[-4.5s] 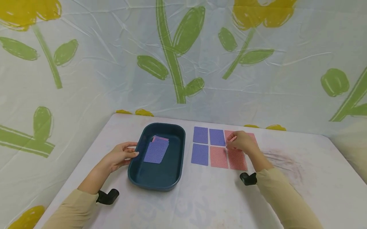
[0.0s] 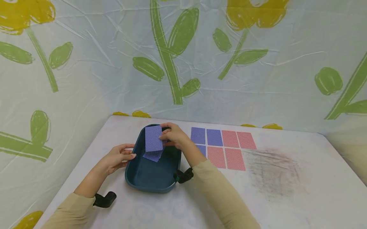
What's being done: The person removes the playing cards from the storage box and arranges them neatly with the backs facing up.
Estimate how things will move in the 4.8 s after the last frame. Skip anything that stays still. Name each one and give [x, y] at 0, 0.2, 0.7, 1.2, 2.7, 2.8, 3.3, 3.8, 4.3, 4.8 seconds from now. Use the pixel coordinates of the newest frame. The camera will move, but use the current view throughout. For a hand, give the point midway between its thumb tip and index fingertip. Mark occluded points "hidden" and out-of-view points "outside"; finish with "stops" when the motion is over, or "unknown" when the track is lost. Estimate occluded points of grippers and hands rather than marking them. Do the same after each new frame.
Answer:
blue-backed playing card: [154, 139] [157, 136] [169, 134] [184, 138] [248, 155] [249, 156] [256, 161] [253, 160] stops
right hand: [165, 132] [169, 131] [182, 129] [197, 132] [257, 150] [259, 151] [269, 157] [264, 157] [258, 151] [225, 136]

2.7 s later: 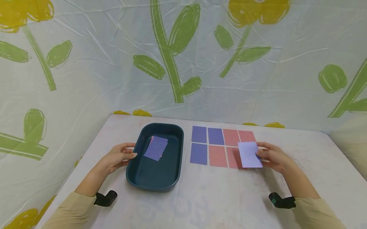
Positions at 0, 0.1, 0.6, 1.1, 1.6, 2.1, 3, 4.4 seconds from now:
blue-backed playing card: [250, 155] [251, 156] [258, 160] [255, 159] stops
right hand: [259, 149] [261, 150] [271, 156] [266, 156] [260, 150] [227, 135] [172, 125] [163, 147]

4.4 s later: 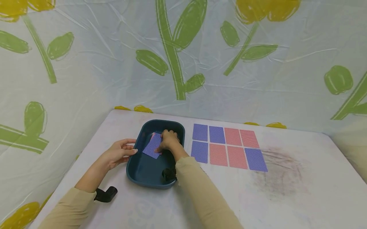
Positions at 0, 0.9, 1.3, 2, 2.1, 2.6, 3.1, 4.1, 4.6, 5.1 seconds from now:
blue-backed playing card: [154, 146] [153, 150] [159, 145] [182, 142] [186, 143] [205, 158] [204, 176] [201, 177] stops
right hand: [164, 144] [162, 142] [168, 136] [191, 134] [197, 134] [215, 150] [213, 167] [209, 169] [208, 170] [208, 161]

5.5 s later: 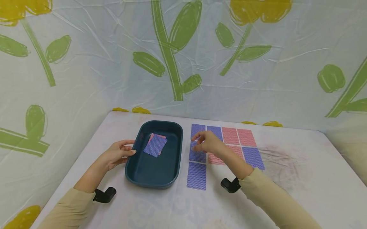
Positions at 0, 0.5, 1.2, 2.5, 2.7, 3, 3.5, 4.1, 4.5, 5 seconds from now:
blue-backed playing card: [155, 146] [155, 146] [155, 146] [152, 147] [152, 146] [150, 146] [150, 145] [148, 143] [149, 143] [157, 142]
right hand: [198, 146] [184, 135] [165, 133] [163, 143] [162, 143] [161, 142] [161, 139] [159, 136] [160, 136] [168, 134]

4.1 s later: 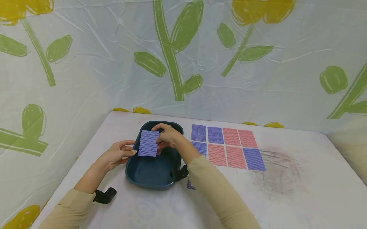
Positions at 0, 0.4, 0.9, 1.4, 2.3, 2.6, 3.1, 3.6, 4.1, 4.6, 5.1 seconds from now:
blue-backed playing card: [149, 143] [149, 144] [158, 143] [166, 147] [188, 155] [196, 160] [212, 172] [219, 178] stops
right hand: [160, 136] [161, 136] [169, 135] [177, 138] [199, 146] [207, 151] [222, 164] [228, 171] [227, 173] [227, 173] [220, 162]

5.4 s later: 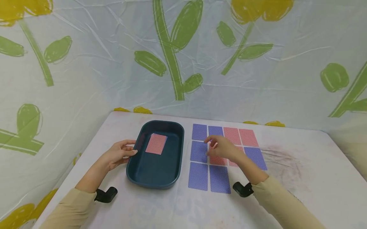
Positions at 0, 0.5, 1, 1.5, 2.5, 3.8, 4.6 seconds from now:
right hand: [212, 149] [194, 133] [177, 128] [167, 129] [162, 143] [162, 147] [159, 144]

